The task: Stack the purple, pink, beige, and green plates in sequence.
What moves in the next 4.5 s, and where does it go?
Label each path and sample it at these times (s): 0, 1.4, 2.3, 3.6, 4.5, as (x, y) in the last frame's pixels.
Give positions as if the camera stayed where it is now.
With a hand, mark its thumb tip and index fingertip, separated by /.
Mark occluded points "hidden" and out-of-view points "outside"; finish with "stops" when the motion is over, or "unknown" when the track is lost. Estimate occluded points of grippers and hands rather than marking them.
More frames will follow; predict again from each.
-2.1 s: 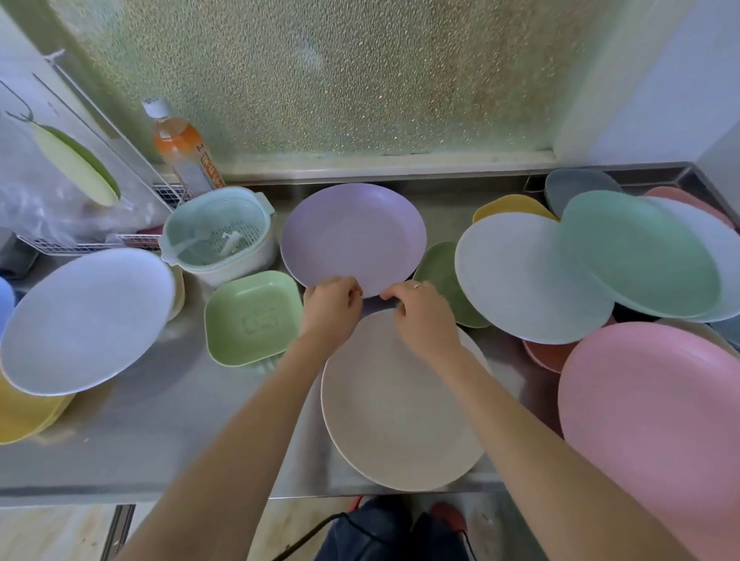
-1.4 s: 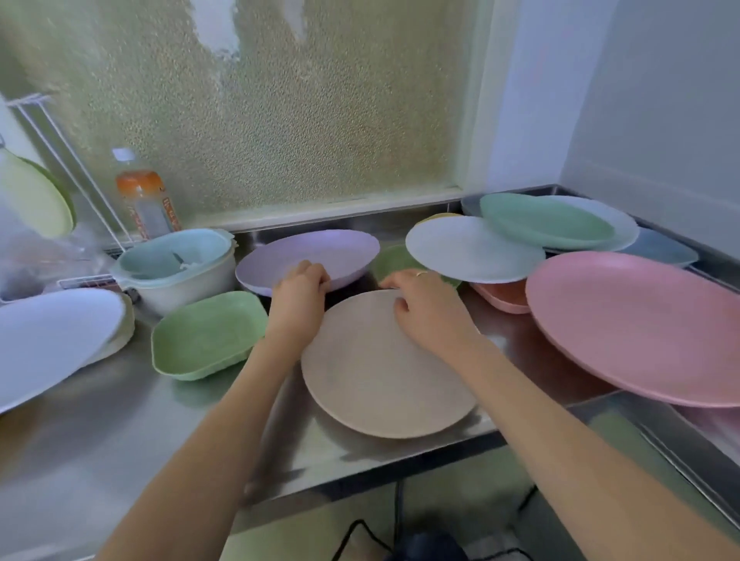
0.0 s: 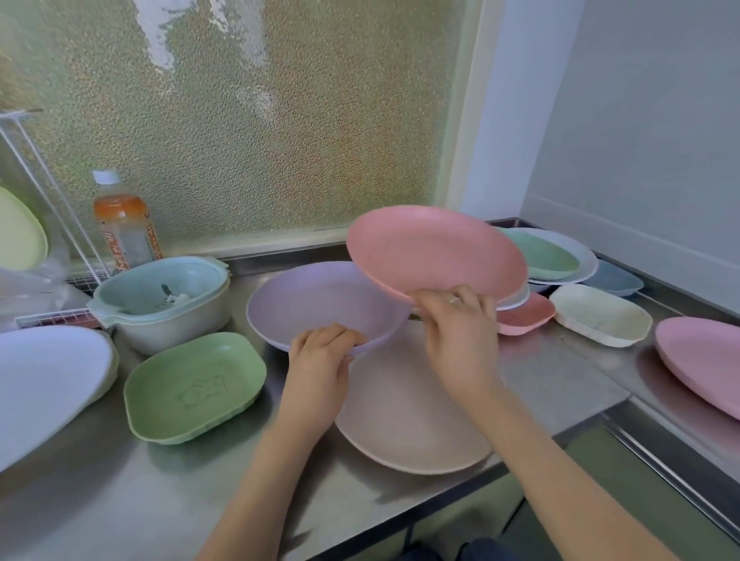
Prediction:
large purple plate: (328, 305) (323, 324) (388, 364) (343, 382) (340, 438)
large pink plate: (437, 257) (350, 282) (372, 310) (342, 307) (334, 348)
left hand: (337, 364)/(360, 350) (332, 341)/(341, 326) (334, 345)/(323, 336) (253, 318)/(258, 300) (220, 341)/(227, 316)
right hand: (433, 325)/(412, 301) (366, 339)/(371, 322) (405, 373)/(397, 358) (443, 424)/(446, 380) (419, 336)/(404, 334)

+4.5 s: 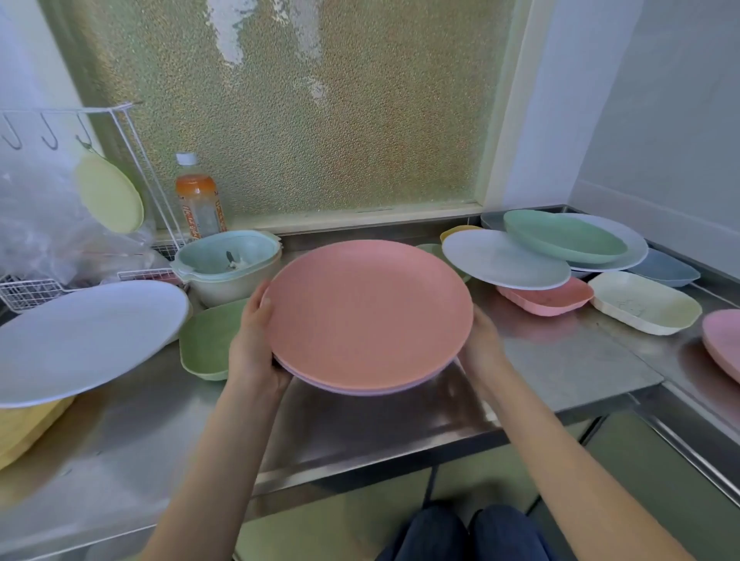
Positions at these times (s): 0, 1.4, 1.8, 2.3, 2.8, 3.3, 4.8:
large purple plate: (370, 391) (473, 426) (472, 426) (445, 423) (423, 410) (402, 403) hidden
large pink plate: (369, 313) (486, 351) (486, 350) (458, 352) (432, 392) (407, 393) (395, 390)
beige plate: hidden (346, 287) (346, 285) (414, 265) (443, 332) (411, 331) (398, 382)
left hand: (273, 296)/(279, 277) (353, 312)/(361, 292) (356, 314)/(361, 326) (401, 303)/(408, 297) (418, 379)/(433, 374) (411, 359)/(381, 380) (550, 252)/(558, 259)
right hand: (446, 305)/(432, 302) (550, 333)/(535, 304) (555, 338)/(534, 307) (528, 337)/(516, 313) (514, 321)/(496, 312) (478, 337)/(479, 308) (590, 262)/(586, 263)

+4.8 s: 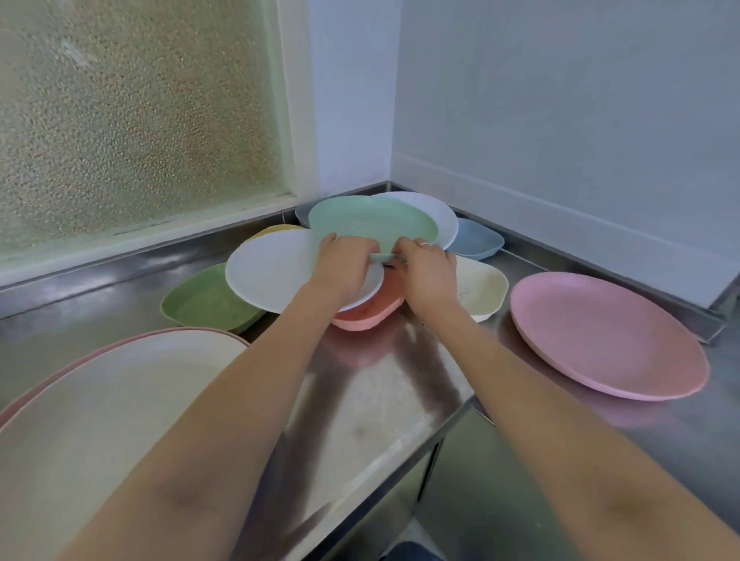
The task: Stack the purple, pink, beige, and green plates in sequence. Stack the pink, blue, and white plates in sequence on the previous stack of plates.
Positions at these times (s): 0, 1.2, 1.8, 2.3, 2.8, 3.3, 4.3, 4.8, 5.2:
green plate: (372, 223) (84, 466) (101, 455) (105, 454) (100, 458) (108, 552) stops
pink plate: (607, 333) (607, 333) (607, 333) (607, 333) (607, 333) (607, 333) (439, 301) (83, 432) (120, 424)
left hand: (361, 251)/(373, 257) outside outside outside outside (406, 412)/(430, 362) (326, 350)/(357, 317) outside outside
right hand: (404, 255)/(401, 256) (169, 502)/(202, 493) (249, 417)/(245, 365) (246, 411)/(245, 358) (242, 410)/(238, 357) (512, 350)/(522, 301) (446, 394)/(422, 385) (90, 545)/(68, 534) (205, 364)/(212, 324)

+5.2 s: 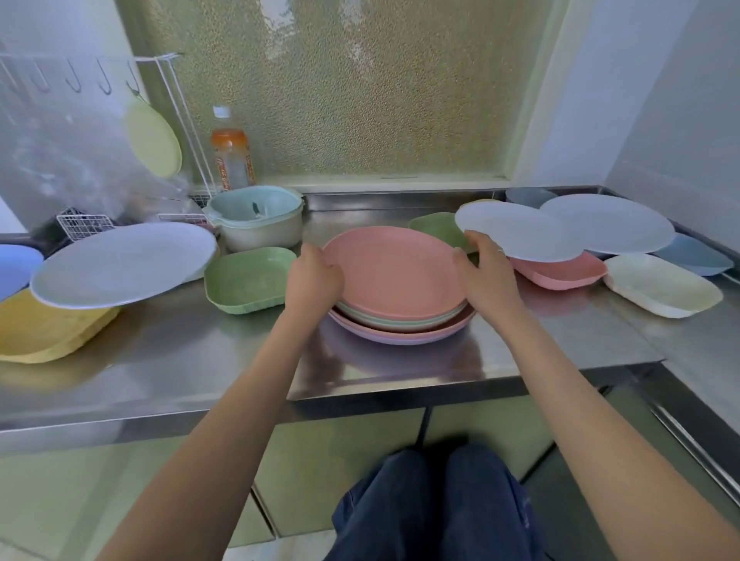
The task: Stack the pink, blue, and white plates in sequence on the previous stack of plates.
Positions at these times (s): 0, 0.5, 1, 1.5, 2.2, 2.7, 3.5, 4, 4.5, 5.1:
blue plate: (14, 268) (14, 268) (14, 268) (14, 268) (14, 268) outside outside (24, 203) (320, 224) (393, 263)
left hand: (323, 270)/(318, 261) (318, 264)/(331, 253) (323, 262)/(334, 258) (189, 280)/(189, 267) (170, 294)/(184, 277) outside outside outside (276, 262)/(273, 268) (321, 266)/(316, 260)
right hand: (458, 250)/(462, 233) (466, 276)/(453, 250) (470, 275)/(456, 247) (356, 259)/(339, 234) (244, 294)/(223, 280) (197, 282)/(176, 273) (196, 282)/(169, 270) (180, 259)/(157, 217) (395, 245)/(397, 208) (456, 277)/(472, 243)

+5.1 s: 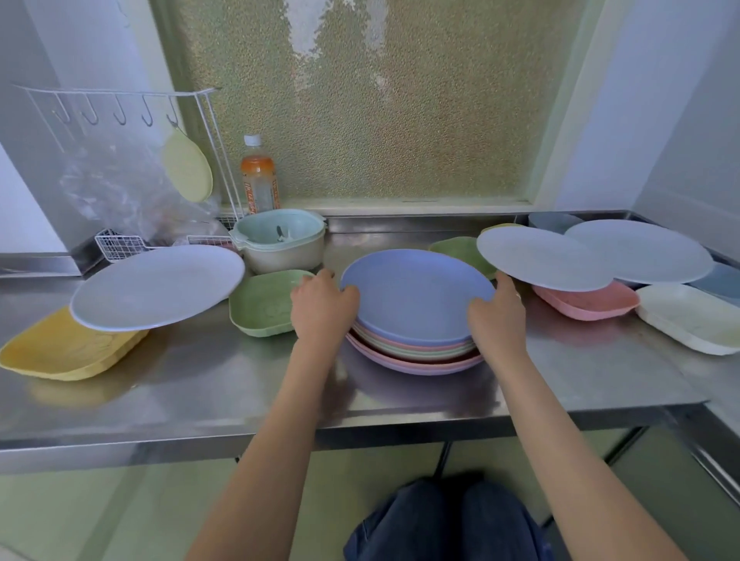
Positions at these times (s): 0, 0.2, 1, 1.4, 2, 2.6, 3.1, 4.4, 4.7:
blue plate: (417, 295) (418, 295) (422, 342) stops
white plate: (543, 257) (543, 257) (541, 254) (540, 253) (427, 254) (423, 287) (428, 311) stops
white plate: (638, 250) (638, 250) (638, 250) (638, 250) (638, 250) (638, 250) (638, 250) (581, 235) (475, 262)
left hand: (343, 291)/(337, 285) (343, 294)/(347, 265) (348, 294)/(343, 271) (349, 297)/(350, 268) (350, 293)/(358, 269) (354, 291)/(350, 266) (469, 233)/(488, 208) (505, 213)/(491, 216) (396, 247)/(393, 235)
right hand: (480, 306)/(496, 271) (487, 305)/(492, 275) (541, 292)/(532, 256) (537, 285)/(522, 269) (475, 292)/(447, 276) (446, 334)/(424, 325) (585, 279)/(570, 269) (580, 270)/(570, 248) (501, 301)/(480, 288)

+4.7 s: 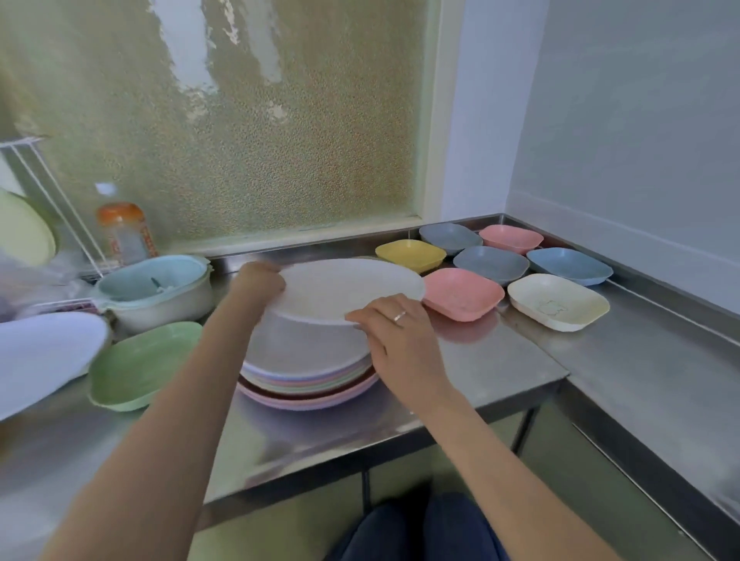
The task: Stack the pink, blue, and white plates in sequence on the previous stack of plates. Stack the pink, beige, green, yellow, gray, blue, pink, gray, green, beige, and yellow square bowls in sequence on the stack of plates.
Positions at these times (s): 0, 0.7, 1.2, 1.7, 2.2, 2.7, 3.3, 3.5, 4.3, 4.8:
white plate: (345, 289) (300, 322) (297, 358) stops
white plate: (37, 361) (37, 361) (37, 361) outside outside (285, 299) (288, 317) (292, 317) (287, 302) (287, 302)
pink square bowl: (461, 293) (461, 293) (461, 293) (461, 293) (461, 293) (461, 293) (461, 293) (461, 293) (450, 288) (306, 246)
left hand: (280, 282)/(279, 269) (241, 320)/(251, 291) (120, 331)/(128, 300) (24, 400)/(60, 364) (86, 324)/(102, 289) (292, 355)/(311, 337) (221, 314)/(235, 300) (241, 333)/(240, 311) (224, 312)/(228, 291) (226, 310)/(227, 291)
right hand: (374, 323)/(352, 315) (359, 315)/(365, 285) (327, 304)/(317, 279) (169, 354)/(141, 337) (242, 249)/(239, 247) (388, 278)/(379, 283) (380, 299)/(376, 287) (378, 300)/(373, 288) (431, 309)/(442, 300) (326, 279)/(319, 277)

